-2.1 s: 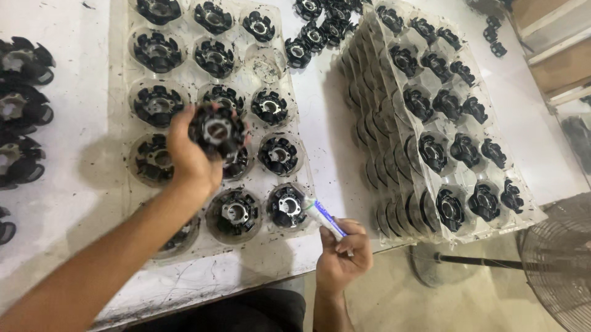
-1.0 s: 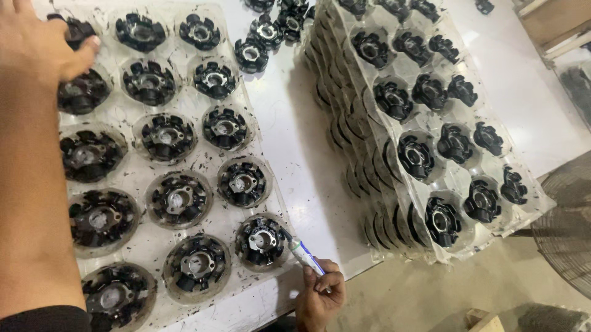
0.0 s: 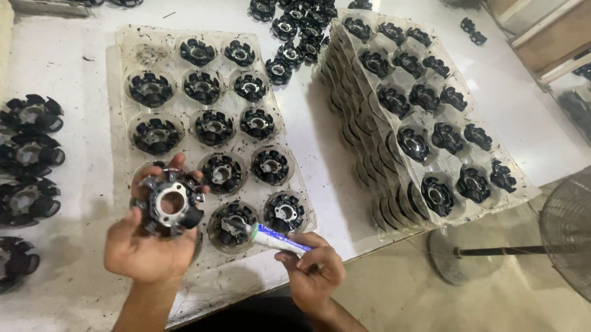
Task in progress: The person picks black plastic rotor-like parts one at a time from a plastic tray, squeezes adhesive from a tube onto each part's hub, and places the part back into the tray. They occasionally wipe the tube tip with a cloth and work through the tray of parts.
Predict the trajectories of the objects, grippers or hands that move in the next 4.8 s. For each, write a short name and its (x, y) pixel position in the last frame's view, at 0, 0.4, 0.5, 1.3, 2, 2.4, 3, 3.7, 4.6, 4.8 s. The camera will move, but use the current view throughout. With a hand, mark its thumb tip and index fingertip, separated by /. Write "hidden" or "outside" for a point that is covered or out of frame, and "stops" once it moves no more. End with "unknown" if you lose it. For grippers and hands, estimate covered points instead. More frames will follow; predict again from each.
blue and white adhesive tube: (279, 241) (274, 266) (274, 265) (274, 258) (283, 249) (275, 246) (279, 239) (313, 214) (320, 161) (277, 146)
black rotor part with metal hub: (171, 202) (203, 233) (202, 233) (207, 230) (201, 221) (209, 220) (211, 214) (145, 51) (140, 47) (140, 47)
black rotor part with metal hub: (198, 51) (198, 51) (198, 51) (198, 51) (198, 51) (198, 51) (198, 51) (198, 51) (206, 58) (147, 78)
left hand: (131, 207)/(162, 173) (190, 236)/(208, 209) (187, 237)/(210, 209) (179, 221)/(220, 204) (165, 217)/(195, 193) (173, 211)/(202, 196) (175, 198)/(206, 187) (143, 23)/(141, 28) (195, 51)/(200, 55) (123, 74)/(142, 44)
right hand: (281, 254)/(304, 261) (280, 268)/(297, 290) (280, 268)/(296, 289) (286, 260)/(297, 283) (284, 254)/(303, 275) (282, 250)/(299, 273) (282, 242)/(304, 262) (318, 222)/(336, 232) (320, 173)/(341, 178) (281, 158)/(303, 166)

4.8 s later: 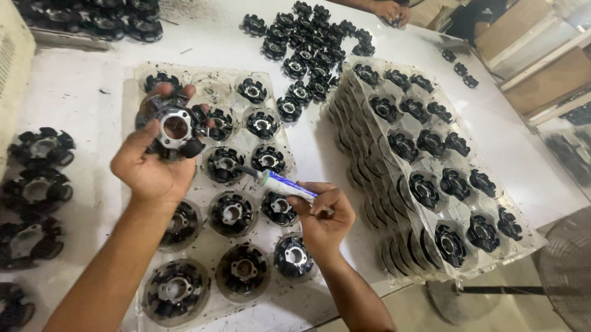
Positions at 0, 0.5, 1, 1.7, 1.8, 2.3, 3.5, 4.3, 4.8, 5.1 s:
blue and white adhesive tube: (290, 188) (269, 187) (269, 190) (272, 193) (272, 193) (271, 193) (275, 197) (324, 179) (331, 178) (326, 177)
black rotor part with metal hub: (175, 126) (194, 152) (204, 155) (204, 156) (204, 156) (194, 158) (196, 166) (201, 105) (209, 94) (213, 89)
left hand: (152, 122)/(171, 92) (182, 146)/(200, 126) (197, 156)/(213, 134) (198, 153)/(216, 134) (198, 152)/(215, 133) (176, 149)/(200, 129) (163, 153)/(196, 142) (175, 73)/(189, 77) unknown
right hand: (294, 200)/(316, 210) (275, 194)/(293, 213) (280, 196)/(294, 213) (285, 200)/(295, 217) (286, 201)/(296, 216) (279, 198)/(294, 217) (282, 201)/(301, 225) (324, 187)/(341, 204) stops

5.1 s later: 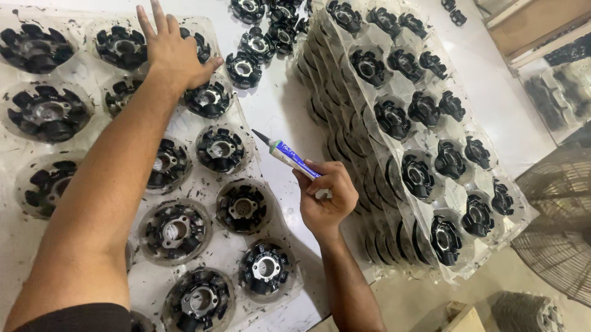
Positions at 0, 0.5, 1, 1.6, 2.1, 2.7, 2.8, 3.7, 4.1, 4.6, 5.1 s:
blue and white adhesive tube: (295, 160) (306, 147) (302, 122) (264, 152) (258, 168) (234, 211) (233, 214) (237, 217) (241, 215) stops
black rotor part with metal hub: (194, 46) (218, 114) (18, 114) (17, 109) (31, 157) (38, 219) (33, 222) (53, 218) (65, 206) (68, 203) (67, 200)
left hand: (224, 55)/(188, 38) (238, 122)/(211, 128) (39, 150)/outside outside outside outside/(57, 154) outside/(63, 157) (42, 224)/(91, 149) (36, 210)/(100, 143) (39, 205)/(100, 144) (28, 200)/(89, 136)
right hand: (296, 170)/(315, 188) (309, 158)/(322, 175) (303, 136)/(333, 152) (270, 169)/(307, 179) (265, 185)/(307, 198) (241, 219)/(282, 247) (240, 219)/(282, 248) (249, 217)/(289, 255) (256, 214)/(294, 257) (260, 213)/(296, 254) (257, 212)/(297, 253)

